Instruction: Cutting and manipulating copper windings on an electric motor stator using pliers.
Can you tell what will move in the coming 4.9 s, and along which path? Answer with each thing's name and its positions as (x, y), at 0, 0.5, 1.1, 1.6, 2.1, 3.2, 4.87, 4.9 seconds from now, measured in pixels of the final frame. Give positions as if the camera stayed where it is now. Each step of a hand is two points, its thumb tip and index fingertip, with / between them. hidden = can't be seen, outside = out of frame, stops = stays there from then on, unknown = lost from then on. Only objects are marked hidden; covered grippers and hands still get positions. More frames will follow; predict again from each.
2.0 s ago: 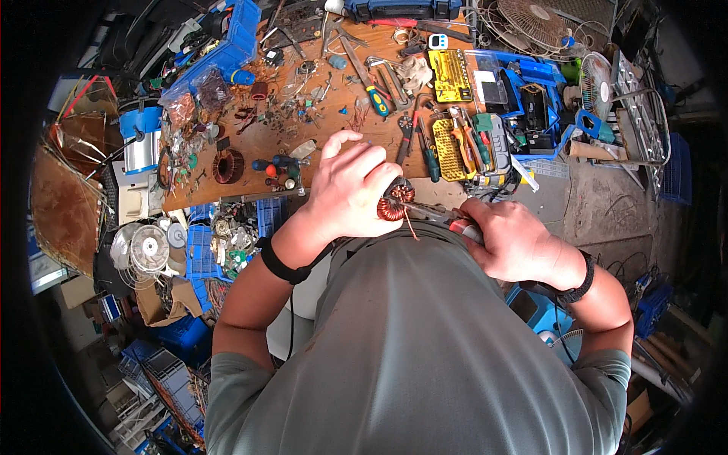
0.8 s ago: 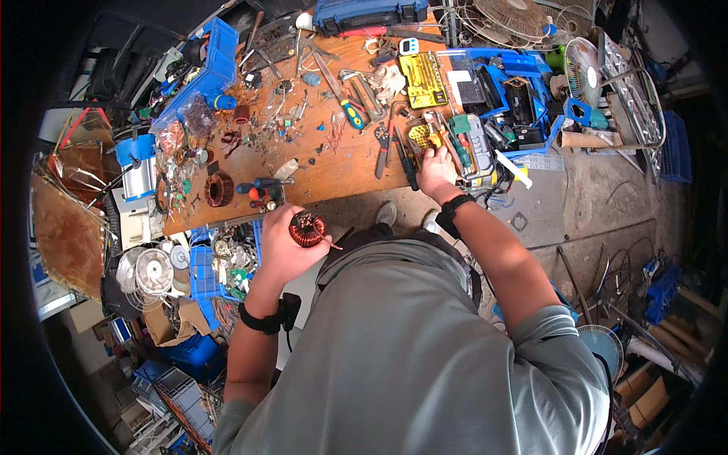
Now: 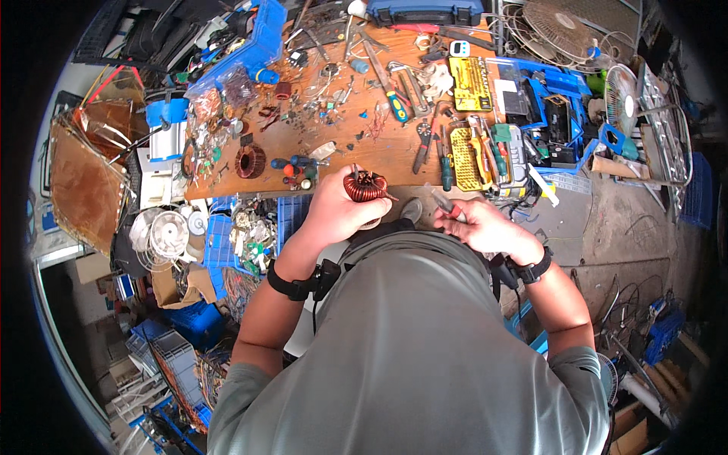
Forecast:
copper-wound stator coil: (365, 187) (398, 181) (389, 186) (394, 193) (393, 196) (397, 188) (404, 196) (405, 197)
red-handled needle-nose pliers: (450, 209) (454, 192) (446, 185) (444, 203) (441, 197) (455, 198) (460, 205) (460, 206)
left hand: (386, 201)/(374, 191) (417, 199)/(403, 190) (409, 200)/(393, 195) (410, 208)/(386, 193) (403, 208)/(381, 188) (412, 208)/(392, 188) (412, 218)/(399, 184) (412, 219)/(400, 184)
right hand: (450, 230)/(436, 216) (464, 202)/(463, 168) (460, 193)/(458, 162) (449, 210)/(452, 192) (427, 209)/(442, 214) (465, 204)/(470, 191) (471, 208)/(473, 199) (472, 207)/(474, 199)

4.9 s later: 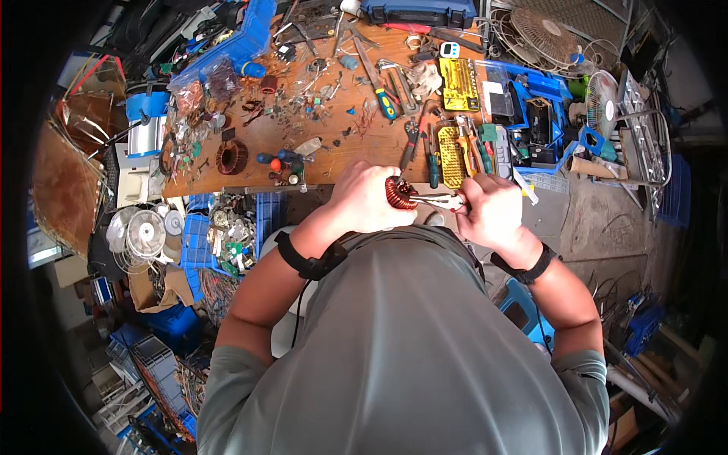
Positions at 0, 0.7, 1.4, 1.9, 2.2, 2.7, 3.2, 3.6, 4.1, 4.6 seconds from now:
copper-wound stator coil: (400, 192) (404, 196) (407, 204) (412, 212) (414, 205) (429, 206) (427, 198) (413, 192) (406, 198) (406, 201)
red-handled needle-nose pliers: (455, 201) (455, 207) (455, 215) (454, 213) (458, 211) (462, 214) (459, 199) (456, 206) (463, 210) (463, 215)
left hand: (409, 214)/(394, 180) (412, 217)/(395, 191) (415, 222)/(400, 201) (417, 219)/(410, 199) (422, 225)/(407, 206) (432, 221)/(422, 199) (427, 219)/(416, 193) (419, 205)/(404, 187) (413, 206)/(398, 184) (409, 208)/(398, 189)
right hand: (467, 202)/(470, 194) (467, 208)/(468, 201) (460, 223)/(461, 217) (446, 244)/(457, 239) (468, 218)/(469, 209) (462, 233)/(470, 231) (462, 208)/(463, 206) (466, 215)/(466, 206) (467, 216)/(468, 209) (470, 221)/(471, 211)

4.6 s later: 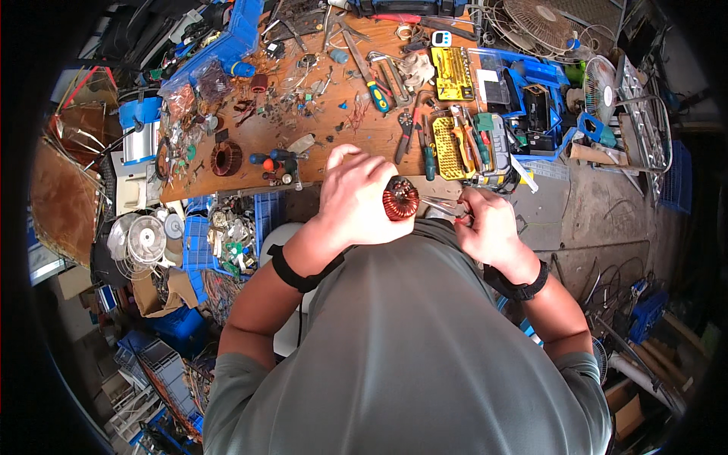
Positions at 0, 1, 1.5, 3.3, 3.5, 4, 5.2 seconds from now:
copper-wound stator coil: (399, 198) (392, 201) (389, 200) (384, 186) (388, 192) (395, 213) (403, 214)
red-handled needle-nose pliers: (460, 209) (457, 199) (461, 195) (461, 192) (460, 189) (457, 198) (459, 205)
left hand: (403, 205)/(390, 185) (403, 219)/(386, 195) (399, 212)/(382, 189) (391, 189)/(370, 169) (396, 198)/(378, 174) (399, 233)/(391, 202) (403, 236)/(404, 198)
right hand: (467, 215)/(467, 205) (467, 202)/(465, 181) (478, 196)/(482, 179) (468, 201)/(477, 185) (472, 191)/(481, 176) (474, 189)/(475, 173) (467, 202)/(476, 193)

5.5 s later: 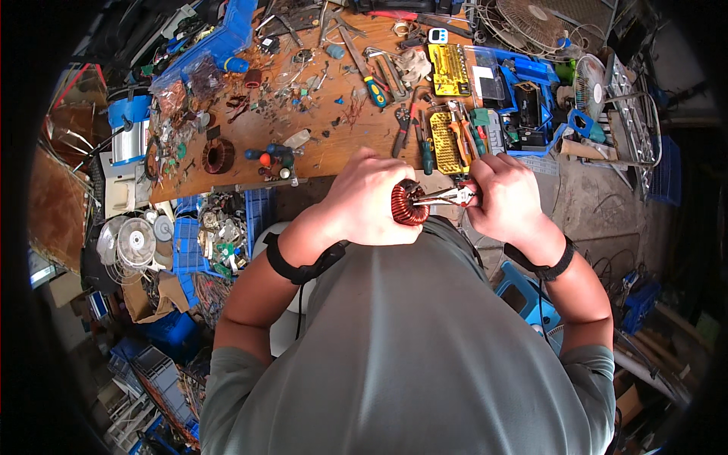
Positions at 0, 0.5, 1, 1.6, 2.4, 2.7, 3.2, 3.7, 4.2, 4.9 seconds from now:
copper-wound stator coil: (408, 202) (397, 198) (401, 202) (415, 197) (363, 195) (335, 213) (326, 216) (335, 171) (343, 146) (358, 138)
red-handled needle-nose pliers: (462, 195) (453, 203) (451, 218) (462, 225) (442, 176) (394, 150) (388, 116) (436, 178) (471, 209) (472, 207)
short piece of copper wire: hidden hidden (426, 186) (436, 186) (416, 151) (371, 144) (360, 110) stops
left hand: (413, 222)/(407, 190) (401, 216)/(390, 186) (398, 210)/(390, 188) (416, 204)/(412, 181) (372, 220)/(364, 193) (348, 229)/(335, 212) (337, 229)/(329, 217) (349, 181)/(336, 165) (320, 140)/(356, 137) (352, 141)/(369, 123)
right hand: (468, 193)/(480, 184) (472, 207)/(479, 192) (469, 237)/(466, 232) (492, 270)/(475, 248) (457, 207)/(453, 200) (411, 169)/(416, 167) (400, 128)/(403, 130) (436, 195)/(438, 195) (467, 225)/(470, 216) (468, 220)/(472, 210)

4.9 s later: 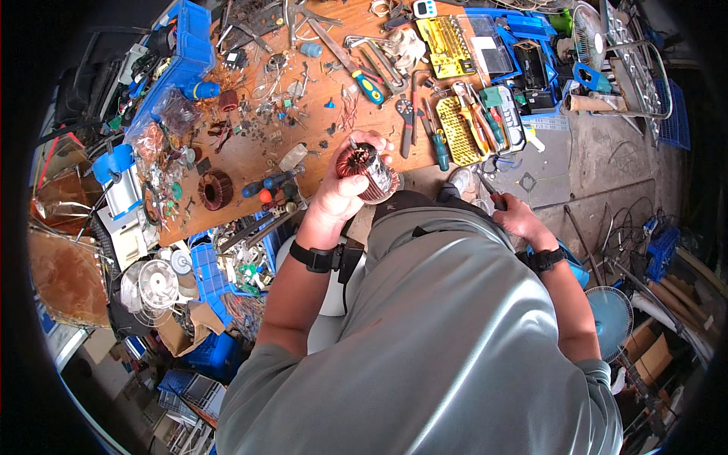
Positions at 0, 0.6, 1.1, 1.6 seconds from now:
copper-wound stator coil: (366, 171) (366, 160) (378, 163) (376, 150)
red-handled needle-nose pliers: (496, 198) (494, 200) (485, 201) (455, 150)
left hand: (360, 181)/(374, 145) (387, 177)/(385, 143) (393, 169)/(374, 152) (389, 160)/(367, 138)
right hand: (495, 215)/(496, 200) (493, 217)/(497, 203) (485, 217)/(489, 204) (449, 164)/(469, 152)

